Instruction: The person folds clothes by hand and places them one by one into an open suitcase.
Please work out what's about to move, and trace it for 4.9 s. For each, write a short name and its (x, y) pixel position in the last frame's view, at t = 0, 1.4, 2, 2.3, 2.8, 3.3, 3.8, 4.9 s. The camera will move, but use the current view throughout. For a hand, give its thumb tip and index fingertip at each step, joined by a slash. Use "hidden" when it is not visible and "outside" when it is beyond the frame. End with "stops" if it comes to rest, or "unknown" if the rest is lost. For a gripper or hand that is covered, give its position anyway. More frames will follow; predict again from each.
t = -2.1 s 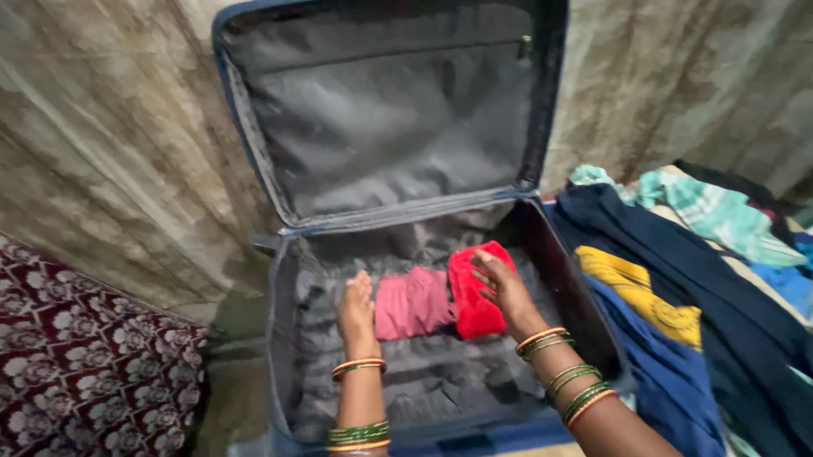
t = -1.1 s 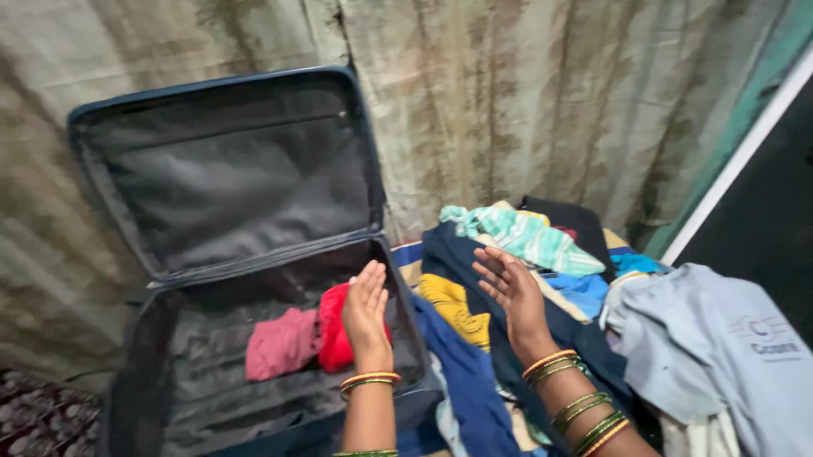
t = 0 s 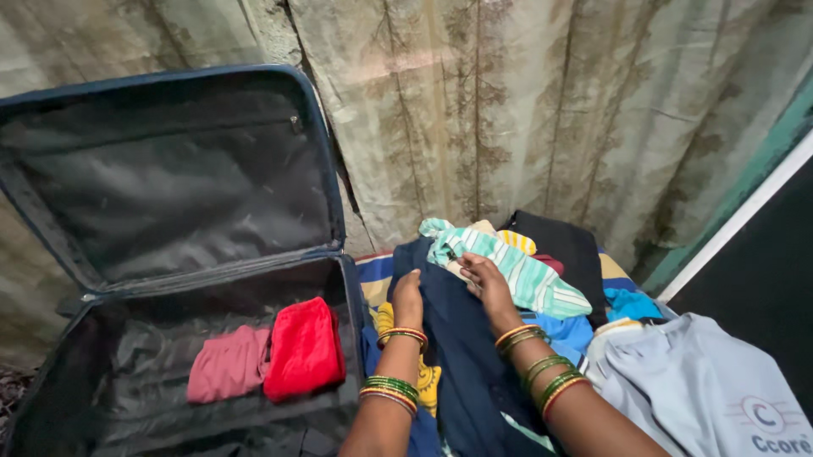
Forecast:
navy blue button-up shirt: (460, 336) (467, 343) (494, 373) (491, 378) (521, 389) (497, 389) (493, 387) (482, 374)
left hand: (414, 273)/(419, 276) (438, 304)/(443, 308) (435, 324)/(453, 316) (397, 297)/(409, 278) (428, 301)/(440, 297) (383, 301)/(393, 288) (403, 305)/(413, 298) (428, 306)/(436, 287)
right hand: (478, 261)/(464, 257) (473, 272)/(453, 284) (494, 315)/(481, 318) (494, 337)/(469, 338) (545, 285)/(523, 288) (581, 275)/(569, 261) (550, 289)/(528, 272) (489, 316)/(481, 316)

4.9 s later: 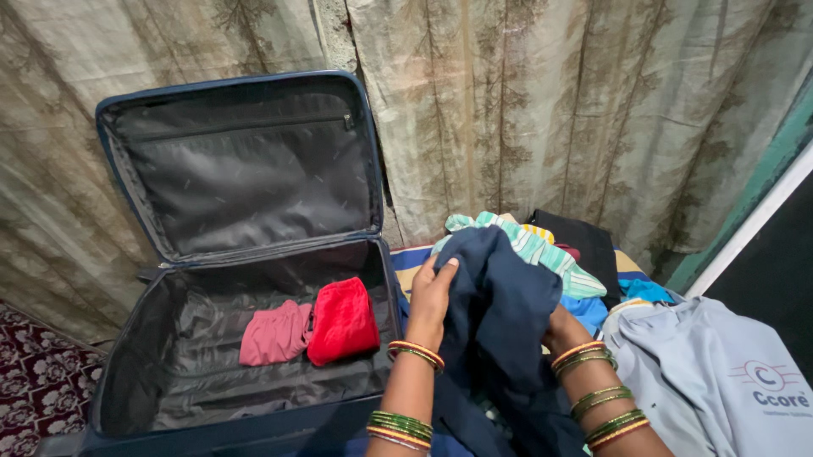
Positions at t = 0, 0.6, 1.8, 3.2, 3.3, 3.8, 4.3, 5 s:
navy blue button-up shirt: (498, 330) (513, 325) (461, 366) (469, 354) (477, 351) (466, 357) (464, 353) (445, 339)
left hand: (455, 261)/(461, 249) (469, 270)/(479, 262) (391, 383)/(405, 345) (385, 287)/(407, 280) (396, 287)/(421, 294) (381, 295)/(397, 260) (407, 299)/(403, 279) (357, 216)/(358, 216)
right hand: (504, 285)/(497, 287) (516, 266)/(507, 269) (560, 249)/(535, 243) (616, 267)/(611, 249) (617, 269)/(610, 249) (571, 275)/(571, 249) (561, 258)/(550, 242) (502, 243)/(497, 225)

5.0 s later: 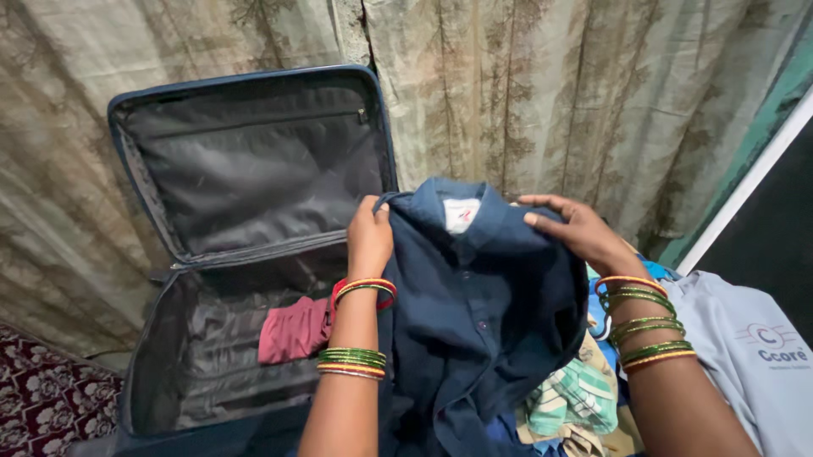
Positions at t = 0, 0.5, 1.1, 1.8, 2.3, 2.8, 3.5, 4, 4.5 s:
navy blue button-up shirt: (476, 317) (470, 311) (493, 300) (465, 298) (470, 301) (472, 314) stops
left hand: (384, 203)/(383, 204) (383, 208)/(383, 209) (459, 295)/(455, 267) (385, 222)/(397, 224) (391, 235)/(399, 236) (393, 256)/(399, 228) (421, 263)/(417, 241) (409, 242)/(400, 242) (410, 231)/(402, 227)
right hand: (529, 221)/(520, 206) (532, 225)/(526, 221) (566, 159)/(541, 160) (539, 185)/(522, 191) (538, 198)/(531, 195) (549, 210)/(536, 228) (568, 234)/(558, 216) (566, 219)/(558, 212) (547, 231)/(549, 218)

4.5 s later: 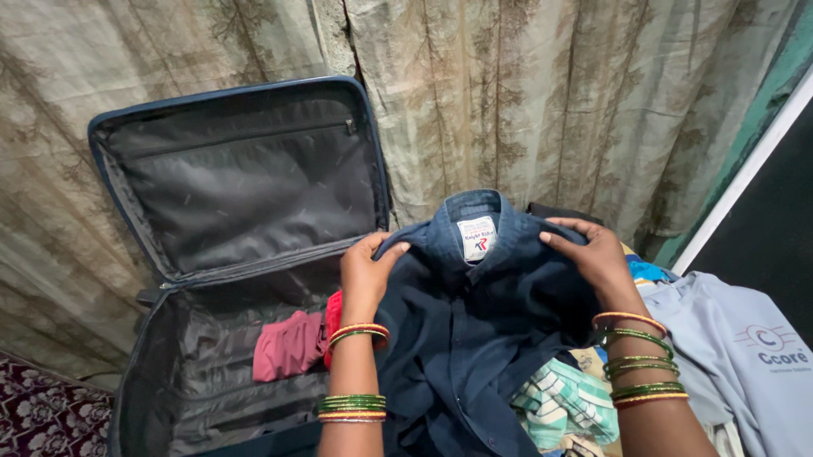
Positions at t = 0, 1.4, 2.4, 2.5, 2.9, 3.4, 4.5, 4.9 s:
navy blue button-up shirt: (476, 324) (473, 305) (471, 300) (470, 298) (467, 291) (475, 298) (460, 336) (438, 342)
left hand: (405, 244)/(397, 241) (389, 201)/(400, 212) (447, 235)/(441, 224) (454, 248)/(445, 233) (415, 214)/(400, 219) (424, 234)/(428, 241) (412, 265)/(412, 239) (381, 277)/(396, 244)
right hand: (546, 239)/(547, 226) (520, 184)/(503, 197) (484, 220)/(494, 200) (482, 214)/(493, 198) (478, 210)/(494, 199) (483, 221)/(477, 217) (464, 249)/(452, 256) (428, 315)/(439, 289)

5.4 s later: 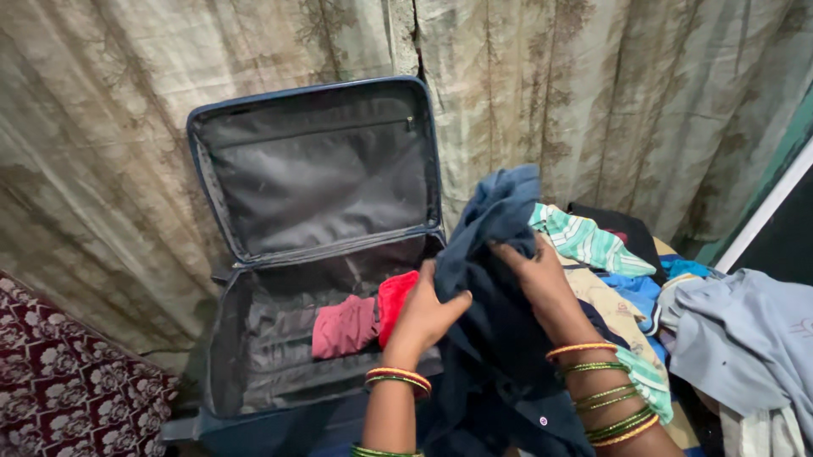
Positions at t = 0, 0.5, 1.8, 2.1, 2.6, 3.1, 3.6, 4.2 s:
navy blue button-up shirt: (495, 317) (455, 323) (558, 316) (572, 322) (578, 319) (576, 318) (588, 303) (575, 320)
left hand: (466, 294)/(446, 266) (405, 263)/(420, 253) (484, 231)/(493, 232) (498, 233)/(508, 235) (539, 253)/(545, 250) (525, 247)/(536, 241) (536, 236)/(540, 213) (543, 238)/(540, 245)
right hand: (494, 245)/(494, 232) (479, 290)/(478, 261) (604, 237)/(582, 220) (592, 257)/(579, 244) (631, 223)/(598, 222) (609, 259)/(592, 228) (635, 230)/(604, 222) (599, 233)/(577, 228)

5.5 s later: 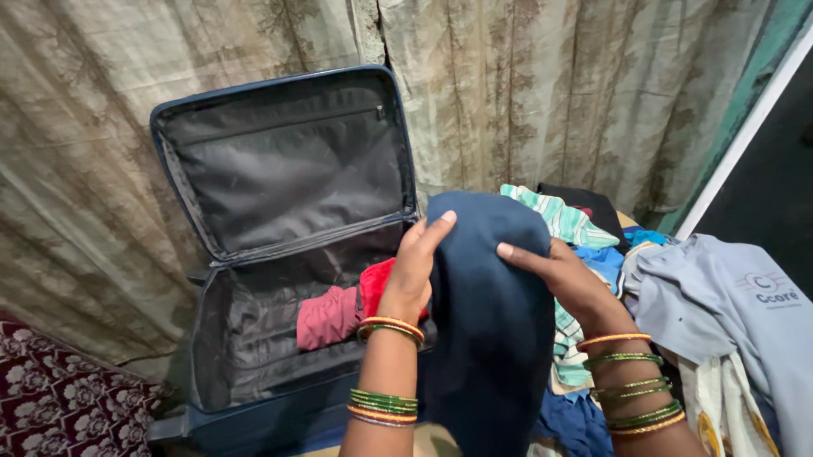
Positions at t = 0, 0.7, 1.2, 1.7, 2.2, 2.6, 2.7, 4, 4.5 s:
navy blue button-up shirt: (489, 315) (545, 246) (566, 223) (560, 220) (553, 192) (530, 222) (534, 231) (510, 222) (501, 219)
left hand: (449, 215)/(465, 209) (503, 151)/(502, 145) (564, 194)/(518, 154) (551, 221)/(528, 222) (531, 194)/(493, 188) (479, 238)/(464, 215) (500, 233)/(469, 204) (456, 200)/(467, 196) (453, 193)/(463, 188)
right hand: (506, 252)/(496, 239) (592, 134)/(573, 144) (548, 140)/(538, 148) (547, 156)/(535, 168) (546, 121)/(529, 126) (510, 170)/(505, 181) (502, 173)/(500, 192) (507, 257)/(494, 218) (519, 271)/(514, 236)

